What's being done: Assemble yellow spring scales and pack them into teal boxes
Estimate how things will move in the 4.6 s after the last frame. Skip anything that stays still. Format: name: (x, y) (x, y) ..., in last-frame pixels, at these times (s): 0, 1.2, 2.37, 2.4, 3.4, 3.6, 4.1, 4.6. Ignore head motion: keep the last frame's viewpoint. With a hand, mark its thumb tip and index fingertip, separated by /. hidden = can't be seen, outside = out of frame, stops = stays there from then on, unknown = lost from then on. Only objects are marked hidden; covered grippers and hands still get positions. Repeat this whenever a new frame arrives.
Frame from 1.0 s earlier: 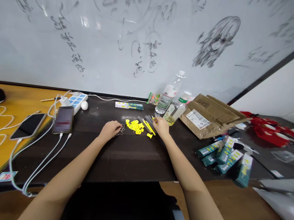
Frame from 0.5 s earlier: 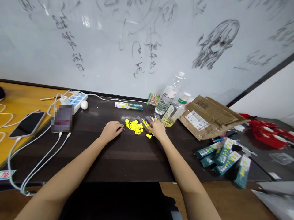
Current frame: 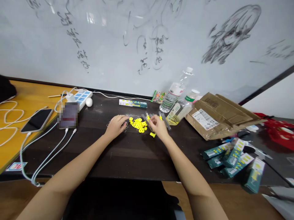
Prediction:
yellow plastic scale rod: (149, 119) (137, 136) (134, 130) (134, 130) (133, 130) (134, 130) (126, 120) (124, 118)
left hand: (125, 123)/(128, 119) (135, 133)/(135, 131) (133, 132)/(135, 130) (133, 132)/(135, 130) (133, 132)/(134, 130) (133, 133)/(135, 130) (126, 121)/(127, 124) (125, 120)/(126, 119)
right hand: (151, 121)/(152, 122) (135, 132)/(137, 131) (140, 129)/(140, 129) (140, 128)/(140, 129) (136, 132)/(136, 129) (136, 133)/(136, 129) (143, 127)/(142, 123) (143, 127)/(140, 127)

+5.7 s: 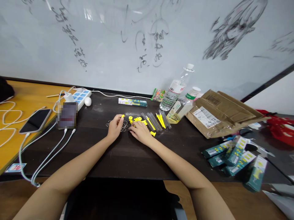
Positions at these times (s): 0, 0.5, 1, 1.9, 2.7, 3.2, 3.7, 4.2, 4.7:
yellow plastic scale rod: (122, 117) (121, 117) (119, 115) (118, 114) (126, 123) (129, 120) (134, 128) (139, 137) (140, 136)
left hand: (123, 119)/(124, 118) (121, 118)/(123, 117) (120, 117)/(121, 116) (120, 116)/(122, 116) (130, 127)/(129, 122) (127, 125)/(127, 125) (134, 131)/(132, 129) (138, 138)/(139, 138) (138, 138)/(137, 137)
right hand: (131, 131)/(129, 130) (125, 126)/(123, 125) (125, 122)/(125, 122) (130, 127)/(126, 121) (130, 124)/(128, 120) (133, 128)/(126, 117) (142, 133)/(140, 131) (139, 133)/(139, 133) (141, 134)/(141, 132)

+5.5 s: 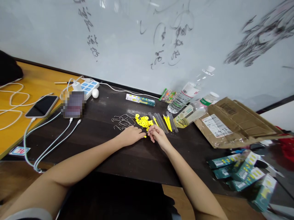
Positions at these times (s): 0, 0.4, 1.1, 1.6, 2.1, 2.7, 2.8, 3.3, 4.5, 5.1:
left hand: (143, 137)/(141, 136) (141, 134)/(141, 133) (142, 134)/(143, 135) (143, 133)/(142, 136) (142, 134)/(141, 136) (142, 136)/(140, 139) (142, 137)/(140, 139) (142, 138)/(141, 140) (142, 136)/(140, 141) (142, 136)/(139, 142)
right hand: (150, 131)/(150, 131) (149, 132)/(149, 132) (147, 132)/(151, 133) (147, 134)/(151, 135) (146, 133)/(146, 135) (144, 136)/(146, 138) stops

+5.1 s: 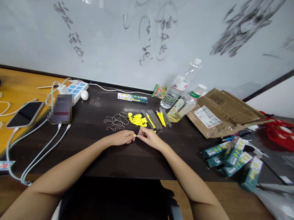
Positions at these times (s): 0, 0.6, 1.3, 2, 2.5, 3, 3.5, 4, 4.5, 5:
yellow plastic scale rod: (134, 136) (134, 136) (133, 134) (125, 130) (125, 132) (132, 129) (135, 134) stops
left hand: (135, 136)/(133, 142) (134, 137)/(133, 141) (133, 133)/(134, 135) (128, 125)/(134, 125) (129, 129)/(130, 129) (133, 129)/(133, 130) (136, 134)/(135, 138) (135, 136)/(133, 140) stops

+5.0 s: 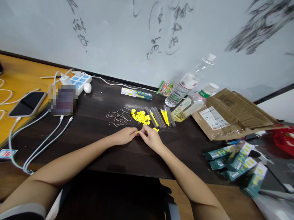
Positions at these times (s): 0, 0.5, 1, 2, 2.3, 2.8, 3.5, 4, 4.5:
yellow plastic scale rod: (137, 132) hidden hidden (137, 125) (136, 127) (137, 124) (135, 120) (141, 127) (141, 128)
metal wire hook: hidden hidden hidden (141, 140) (139, 141) (138, 139) (133, 135) (130, 141) (130, 142)
small metal spring: (139, 132) hidden hidden (134, 115) (134, 115) (136, 111) (137, 107) (148, 121) (147, 121)
left hand: (138, 133)/(136, 138) (138, 131)/(143, 123) (139, 132)/(143, 121) (136, 118)/(140, 117) (136, 118)/(140, 118) (138, 122)/(141, 120) (138, 122)/(136, 125) (142, 133)/(138, 135) (142, 134)/(136, 135)
right hand: (139, 132)/(142, 135) (140, 131)/(141, 134) (140, 131)/(140, 128) (138, 132)/(140, 134) (137, 135)/(139, 136) (137, 134)/(136, 134) (135, 136)/(134, 133) (145, 125)/(146, 127) (145, 125)/(144, 127)

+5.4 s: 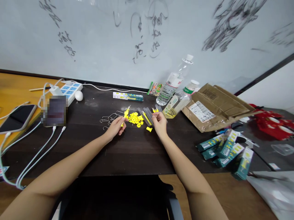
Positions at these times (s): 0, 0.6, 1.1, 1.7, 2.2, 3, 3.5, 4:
yellow plastic scale rod: (125, 118) (125, 121) (126, 122) (125, 118) (125, 118) (125, 119) (129, 126) (130, 128)
small metal spring: (129, 108) (130, 110) (132, 111) (129, 107) (128, 107) (130, 114) hidden hidden
round yellow plastic cap: hidden hidden hidden hidden hidden (133, 116) (140, 126) hidden
left hand: (126, 118)/(128, 121) (125, 122)/(130, 121) (127, 121)/(130, 123) (126, 118)/(129, 119) (126, 120)/(128, 121) (127, 121)/(127, 122) (130, 129)/(131, 127) (131, 130)/(133, 130)
right hand: (153, 117)/(153, 116) (150, 119)/(149, 118) (148, 120)/(146, 120) (129, 121)/(129, 120) (131, 119)/(130, 119) (132, 117)/(132, 118) (137, 128)/(139, 127) unknown

